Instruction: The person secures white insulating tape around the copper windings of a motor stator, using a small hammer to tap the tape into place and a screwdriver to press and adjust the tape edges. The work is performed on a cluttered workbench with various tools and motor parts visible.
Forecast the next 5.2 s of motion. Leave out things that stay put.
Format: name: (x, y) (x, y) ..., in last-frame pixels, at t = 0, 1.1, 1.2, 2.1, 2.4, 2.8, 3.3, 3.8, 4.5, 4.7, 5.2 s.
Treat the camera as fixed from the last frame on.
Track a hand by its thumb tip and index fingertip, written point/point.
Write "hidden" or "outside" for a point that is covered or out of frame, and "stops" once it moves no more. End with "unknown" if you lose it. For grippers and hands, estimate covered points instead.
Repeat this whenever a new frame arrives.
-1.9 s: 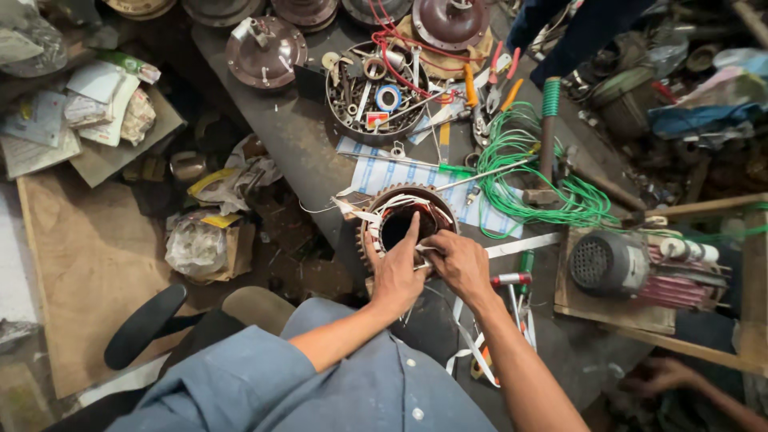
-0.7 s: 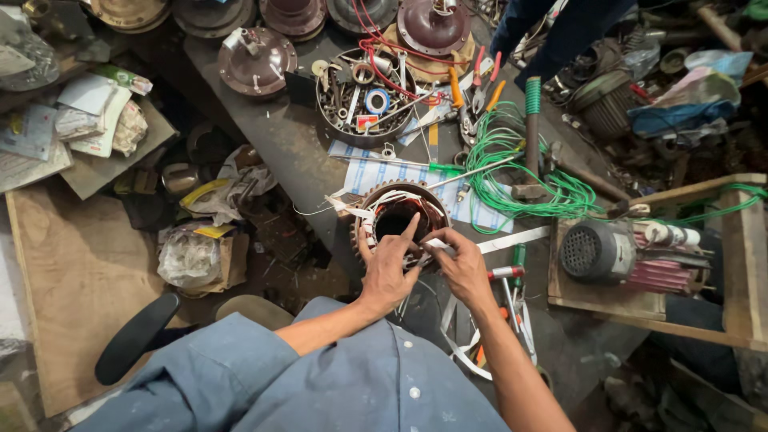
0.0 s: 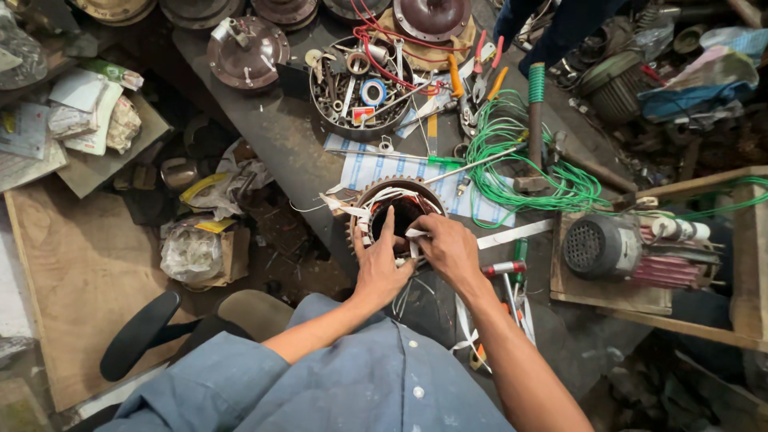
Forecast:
white insulating tape strip: (461, 322) (454, 370) (454, 371) (472, 347) (478, 356) (475, 358) (464, 373) (430, 346) (457, 352) (473, 361) (457, 335)
small red-headed hammer: (509, 292) (509, 292) (509, 292) (509, 292) (509, 292) (509, 292) (510, 327) (515, 311) stops
left hand: (413, 258)/(388, 205) (427, 300)/(457, 290) (428, 305)/(455, 293) (450, 319)/(441, 316) (450, 322)/(442, 320) (450, 322)/(441, 318) (444, 325)/(434, 323) (450, 324)/(439, 322) (448, 319)/(436, 315) (452, 319)/(439, 316) (450, 313)/(436, 312)
right hand: (416, 237)/(415, 227) (497, 322)/(503, 308) (497, 313)/(501, 303) (481, 332)/(489, 313) (523, 393)/(538, 354) (523, 394)/(527, 380) (507, 422)/(516, 416) (510, 419)/(518, 415) (456, 319)/(453, 315) (465, 321)/(460, 313) (472, 318)/(459, 301)

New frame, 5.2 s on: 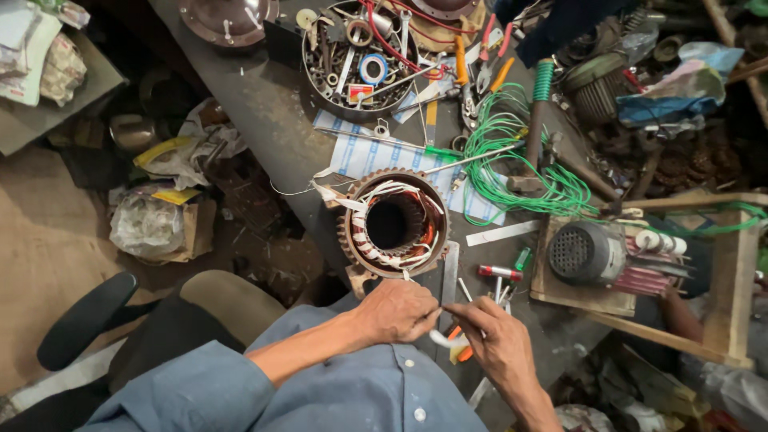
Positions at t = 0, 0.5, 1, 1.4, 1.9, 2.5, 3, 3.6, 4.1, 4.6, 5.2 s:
white insulating tape strip: (442, 340) (442, 274) (415, 274) (414, 273) (439, 269) (450, 266) (442, 263) (436, 264) (427, 263) (428, 263) (424, 281)
left hand: (437, 316)/(423, 314) (436, 324)/(434, 311) (436, 323)/(430, 315) (434, 321)/(433, 312) (433, 320)/(437, 311) (412, 313)/(409, 314) (413, 309)/(408, 314) (412, 316)/(396, 314) stops
right hand: (458, 323)/(447, 305) (461, 250)/(443, 235) (435, 242)/(416, 235) (424, 247)/(419, 243) (409, 245)/(413, 244) (398, 241)/(389, 240) (399, 238)/(393, 243) (395, 236)/(404, 235) (403, 235)/(404, 235) (397, 235)/(406, 232) (398, 247)/(408, 248)

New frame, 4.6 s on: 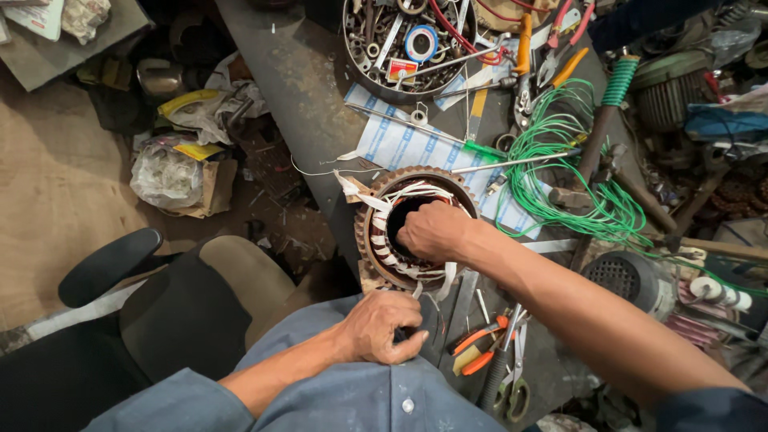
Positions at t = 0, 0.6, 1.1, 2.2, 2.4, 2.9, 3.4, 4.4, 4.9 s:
white insulating tape strip: (446, 280) (439, 299) (437, 289) (435, 295) (436, 290) (431, 292) (433, 290) (399, 303) (409, 306)
left hand: (420, 338)/(403, 331) (418, 341)/(401, 333) (416, 335)/(400, 328) (406, 297)/(398, 319) (408, 298)/(398, 320) (406, 301)/(397, 319) (410, 300)/(402, 307) (432, 263)/(444, 232) (419, 252)/(428, 233)
right hand: (417, 241)/(427, 239) (416, 256)/(427, 258) (410, 240)/(421, 241) (406, 236)/(418, 239) (409, 237)/(419, 239) (409, 239)/(417, 239) (419, 246)/(411, 241) (389, 377)/(385, 339) (520, 341)/(526, 327)

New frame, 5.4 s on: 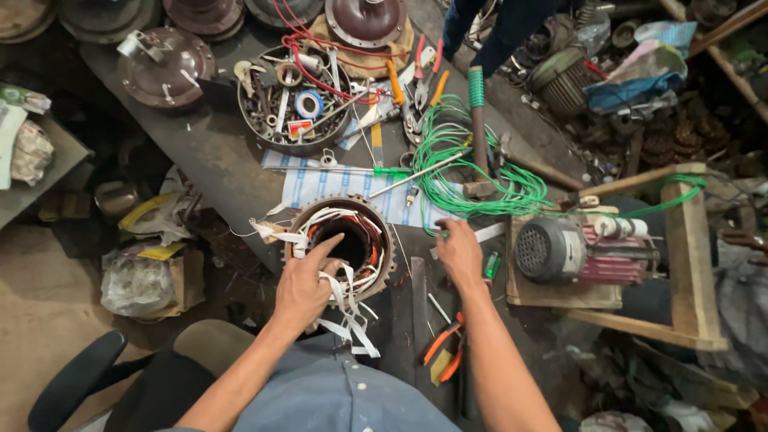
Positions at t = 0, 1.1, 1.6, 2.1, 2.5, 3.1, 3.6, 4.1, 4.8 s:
white insulating tape strip: (348, 312) (343, 300) (346, 296) (347, 297) (348, 299) (347, 299) (350, 294) (352, 291) (349, 275)
long green-handled screwdriver: (346, 169) (331, 197) (380, 172) (466, 297) (414, 315) (372, 291) (317, 247) (358, 281) (307, 331)
long dark-handled screwdriver: (418, 175) (446, 169) (415, 197) stops
right hand: (438, 232)/(438, 221) (387, 202)/(385, 195) (422, 196)/(425, 181) (553, 296)/(592, 266) (493, 315)/(522, 286) (439, 292)/(433, 264) (347, 251)/(327, 209) (436, 272)/(438, 236) (347, 381)/(316, 361)

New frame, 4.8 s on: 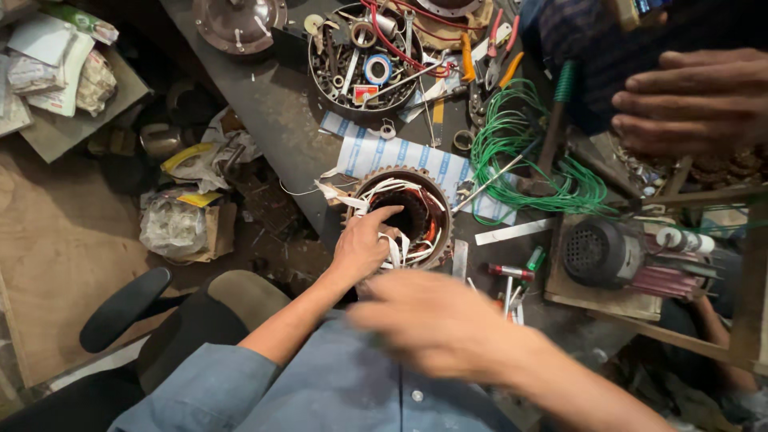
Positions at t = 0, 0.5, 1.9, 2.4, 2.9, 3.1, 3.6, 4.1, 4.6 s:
white insulating tape strip: (396, 250) (398, 264) (396, 266) (396, 252) (398, 261) (398, 261) (405, 266) (402, 270) (422, 269)
long green-handled screwdriver: (396, 288) (349, 309) (399, 194) (389, 328) (338, 312) (327, 304) (451, 252) (501, 268) (501, 268)
left hand: (394, 233)/(400, 209) (398, 237)/(403, 211) (385, 232)/(388, 216) (387, 233)/(400, 205) (401, 236)/(403, 211) (403, 239)/(403, 214) (393, 242)/(407, 218) (402, 252)/(406, 223) (416, 247)/(421, 232)
right hand: (400, 349)/(374, 323) (299, 371)/(240, 396) (388, 198)/(387, 197) (397, 355)/(377, 330) (300, 350)/(266, 337) (285, 339)/(246, 324) (456, 271)/(443, 242) (423, 289)/(438, 269) (441, 269)/(439, 258)

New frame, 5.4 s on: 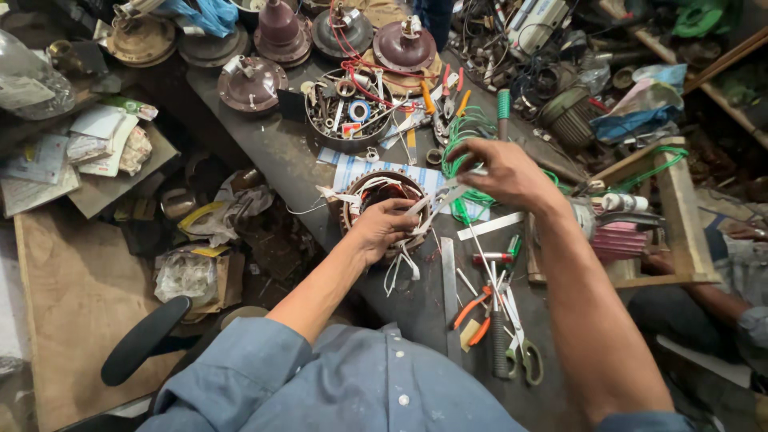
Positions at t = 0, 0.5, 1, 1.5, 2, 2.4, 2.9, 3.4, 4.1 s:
white insulating tape strip: (432, 206) (403, 216) (405, 217) (398, 226) (396, 232) (392, 220) (392, 214) (389, 216) (392, 221)
left hand: (413, 219)/(413, 206) (383, 209)/(387, 206) (400, 212)/(404, 197) (398, 224)/(392, 193) (393, 254)/(375, 208) (387, 240)/(379, 200) (385, 237)/(382, 196) (381, 228)/(374, 189) (382, 230)/(374, 192)
right hand: (460, 179)/(454, 154) (404, 249)/(405, 229) (397, 238)/(407, 235) (403, 238)/(409, 236) (404, 234)/(409, 232) (406, 227)/(403, 205) (393, 238)/(393, 215) (391, 235)/(395, 213) (404, 238)/(402, 226)

